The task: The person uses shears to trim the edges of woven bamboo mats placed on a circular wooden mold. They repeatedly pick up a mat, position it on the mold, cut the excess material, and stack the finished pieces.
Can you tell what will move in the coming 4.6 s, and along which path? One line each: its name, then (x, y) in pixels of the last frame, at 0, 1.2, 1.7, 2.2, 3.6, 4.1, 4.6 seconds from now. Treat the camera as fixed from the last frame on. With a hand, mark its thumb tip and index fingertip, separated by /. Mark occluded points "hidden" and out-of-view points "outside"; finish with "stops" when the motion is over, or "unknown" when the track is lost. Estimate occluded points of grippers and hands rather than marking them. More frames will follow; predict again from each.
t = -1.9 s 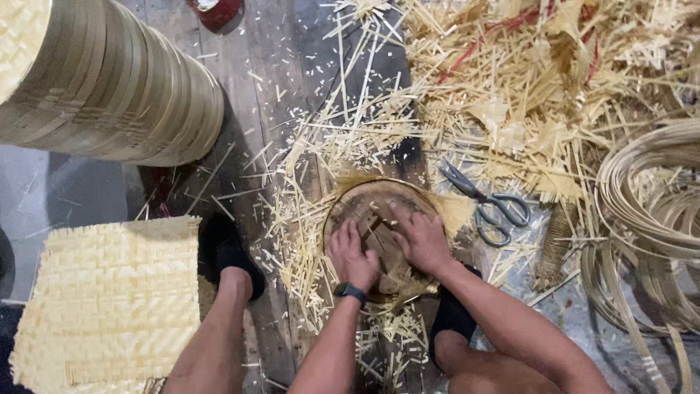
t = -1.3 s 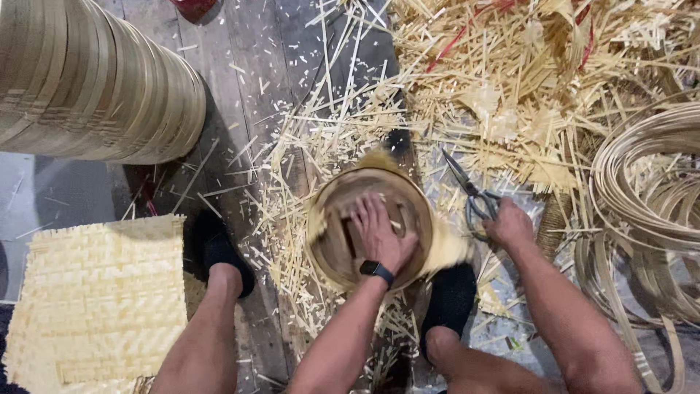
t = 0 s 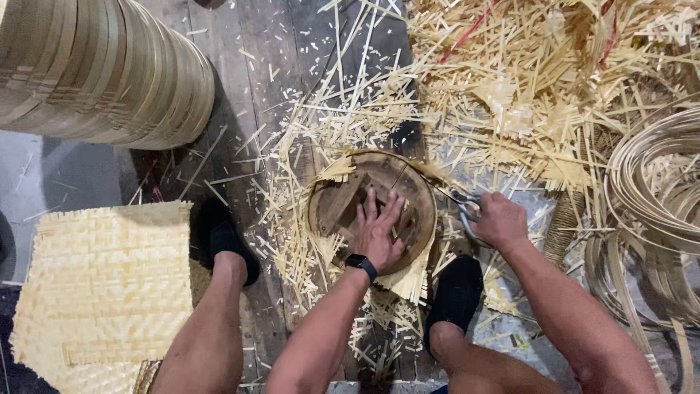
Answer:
metal shears: (459, 201) (451, 195) (448, 184) (422, 175) (449, 185) (458, 194) (458, 188)
left hand: (398, 243)/(400, 197) (408, 236)/(379, 200) (405, 249)/(395, 207) (382, 253)/(386, 215) (399, 256)/(405, 205) (423, 236)/(388, 199) (414, 258)/(400, 207)
right hand: (458, 212)/(477, 198) (456, 208)/(471, 197) (467, 199)/(476, 184) (447, 189)/(457, 175) (475, 196)/(482, 187) (475, 189)/(479, 189) (469, 189)/(482, 189)

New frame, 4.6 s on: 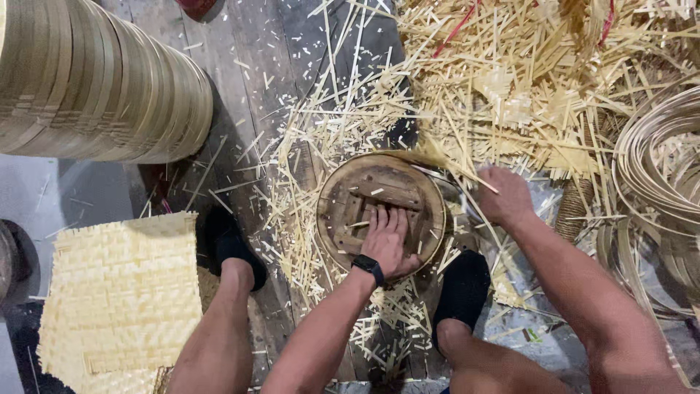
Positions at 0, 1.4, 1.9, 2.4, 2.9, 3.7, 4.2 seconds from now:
metal shears: (459, 186) (525, 144) (516, 146) stops
round wooden mold: (381, 216) (386, 224) (389, 227) (380, 223) (388, 204) (363, 204) (412, 221)
round woven bamboo tray: (381, 216) (386, 224) (389, 227) (380, 223) (389, 204) (362, 182) (296, 177)
left hand: (415, 258)/(399, 208) (385, 189)/(377, 200) (401, 167)/(386, 167) (323, 196)/(318, 206) (355, 249)/(353, 257) (346, 238)/(330, 212) (216, 167)/(230, 177)
right hand: (470, 186)/(483, 186) (523, 178)/(551, 147) (440, 207)/(442, 208) (440, 235)/(443, 230) (450, 225)/(450, 222) (394, 184)/(370, 180) (464, 215)/(432, 211)

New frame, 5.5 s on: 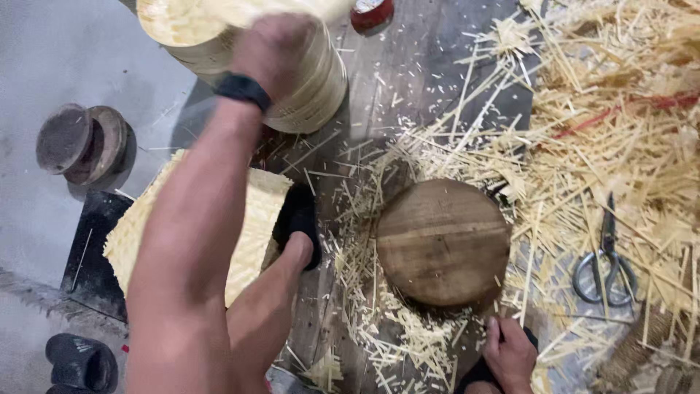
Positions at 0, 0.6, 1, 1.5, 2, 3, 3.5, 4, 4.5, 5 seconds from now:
round woven bamboo tray: (279, 9) outside (183, 4) stops
square woven bamboo mat: (235, 224) (235, 224) (235, 224) (194, 191) (450, 249) (449, 242) (487, 257) (445, 239) (435, 238) (426, 226)
left hand: (299, 33)/(310, 34) (220, 18)/(222, 1) (277, 130)/(258, 80) (219, 214)/(217, 218) (426, 311)/(428, 312) (343, 239)/(326, 208) (456, 303)/(461, 292) (382, 244)/(370, 241) (382, 242)/(361, 227) (380, 234)/(355, 209)
right hand: (492, 320)/(497, 328) (489, 315)/(496, 323) (492, 314)/(497, 315) (490, 313)/(494, 312) (545, 285)/(512, 278) (450, 274)/(461, 243) (445, 272)/(454, 241) (435, 271)/(442, 240) outside outside

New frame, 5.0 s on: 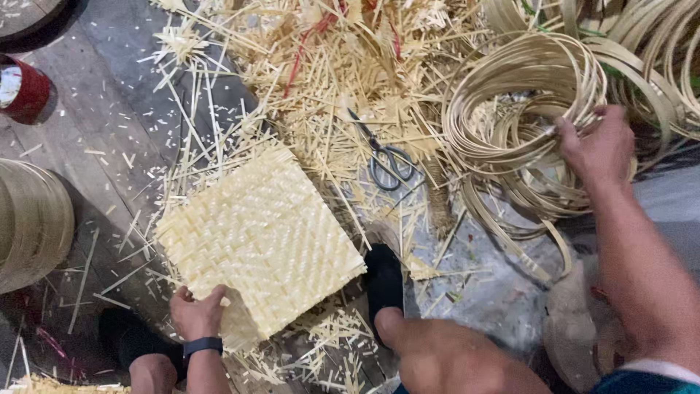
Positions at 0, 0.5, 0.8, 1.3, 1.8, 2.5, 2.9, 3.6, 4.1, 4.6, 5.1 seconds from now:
square woven bamboo mat: (260, 241) (254, 248) (254, 248) (254, 248) (254, 248) (254, 248) (254, 248) (254, 248) (262, 241) (260, 247) (276, 245)
thin bamboo hoop: (525, 101) (509, 131) (286, 224) (242, 245) (230, 234) (268, 239) (271, 236) (279, 249) (274, 246) (266, 249) (281, 246)
left hand: (222, 288)/(181, 290) (241, 240)/(220, 221) (161, 252)/(195, 274) (113, 297)/(159, 304) (140, 298)/(170, 295) (224, 285)/(215, 281) (226, 282)/(223, 279) (232, 289)/(222, 284) (230, 200)/(229, 192) (224, 193)/(230, 203) (234, 192)/(236, 208)
right hand: (557, 128)/(587, 115) (489, 162)/(499, 154) (311, 328)/(302, 310) (266, 151)/(269, 172) (299, 176)/(295, 175) (317, 210)/(320, 200) (320, 207)/(324, 197) (322, 218)/(327, 203) (280, 323)/(260, 288) (234, 191)/(235, 189) (276, 179)/(297, 197)

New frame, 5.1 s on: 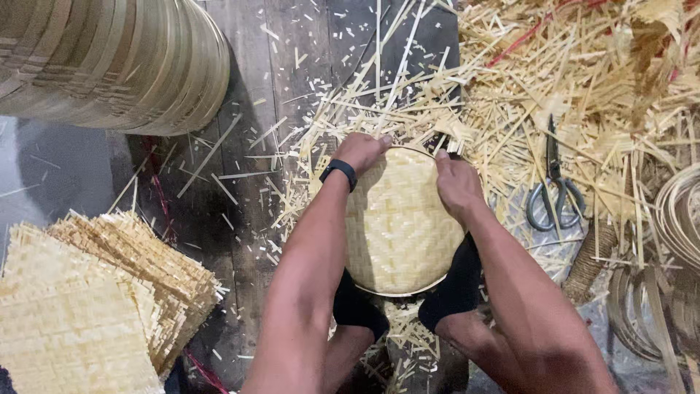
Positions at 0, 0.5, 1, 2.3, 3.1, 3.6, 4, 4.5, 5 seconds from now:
metal shears: (553, 178) (553, 178) (553, 178) (553, 178) (553, 178) (553, 178) (532, 199) (539, 278) (487, 240)
round wooden mold: hidden hidden hidden (390, 216) (398, 261) (403, 262) (396, 240) (397, 239) (395, 235)
square woven bamboo mat: (400, 219) (397, 222) (395, 225) (388, 208) (400, 263) (405, 264) (398, 242) stops
thin bamboo hoop: (400, 221) (397, 223) (395, 226) (389, 208) (398, 263) (403, 263) (396, 242) (397, 241) (395, 236)
left hand: (389, 141)/(376, 155) (354, 137)/(349, 116) (327, 170)/(334, 188) (284, 210)/(300, 198) (373, 272)/(347, 235) (411, 247)/(368, 223) (436, 259)/(424, 211) (439, 256)/(432, 212) (434, 259)/(430, 210)
right hand: (442, 154)/(445, 182) (364, 132)/(380, 149) (350, 153)/(386, 169) (510, 221)/(476, 213) (408, 256)/(398, 217) (521, 220)/(529, 211) (526, 237)/(546, 219) (518, 288)/(539, 288) (488, 254)/(507, 254)

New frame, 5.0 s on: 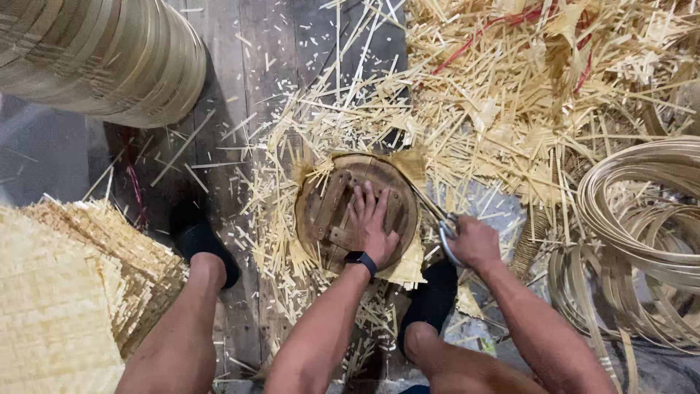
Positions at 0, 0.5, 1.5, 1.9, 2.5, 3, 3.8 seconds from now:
metal shears: (441, 219) (428, 201) (429, 195) (432, 201) (424, 194) (426, 202) (422, 202)
round wooden mold: (357, 212) (362, 216) (355, 217) (358, 222) (361, 228) (358, 227) (356, 228)
thin bamboo hoop: (357, 213) (362, 217) (355, 218) (358, 222) (361, 228) (358, 227) (356, 228)
left hand: (393, 235)/(386, 188) (387, 250)/(400, 205) (398, 245)/(371, 206) (387, 264)/(376, 218) (359, 276)/(378, 239) (397, 233)/(356, 195) (374, 269)/(384, 215)
right hand: (441, 229)/(458, 231) (425, 213)/(455, 201) (439, 203)/(452, 198) (445, 206)/(452, 203) (431, 216)/(453, 202) (433, 215)/(445, 197) (430, 212)/(446, 222)

